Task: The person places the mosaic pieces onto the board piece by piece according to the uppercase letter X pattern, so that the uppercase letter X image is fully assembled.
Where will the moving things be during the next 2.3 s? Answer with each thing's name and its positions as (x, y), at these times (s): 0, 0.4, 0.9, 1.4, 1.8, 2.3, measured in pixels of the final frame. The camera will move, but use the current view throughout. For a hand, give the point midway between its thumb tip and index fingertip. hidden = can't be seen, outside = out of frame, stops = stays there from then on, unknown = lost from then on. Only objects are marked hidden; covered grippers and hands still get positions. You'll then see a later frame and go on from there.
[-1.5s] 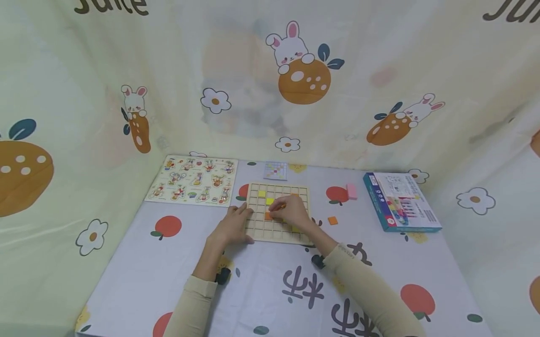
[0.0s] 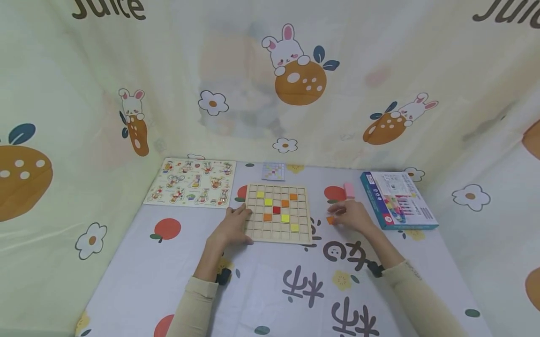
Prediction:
orange square mosaic tile: (331, 220) (332, 220) (307, 212) (276, 211) (261, 220) (258, 225)
right hand: (338, 213) (339, 214) (317, 206) (286, 209) (272, 214) (268, 219)

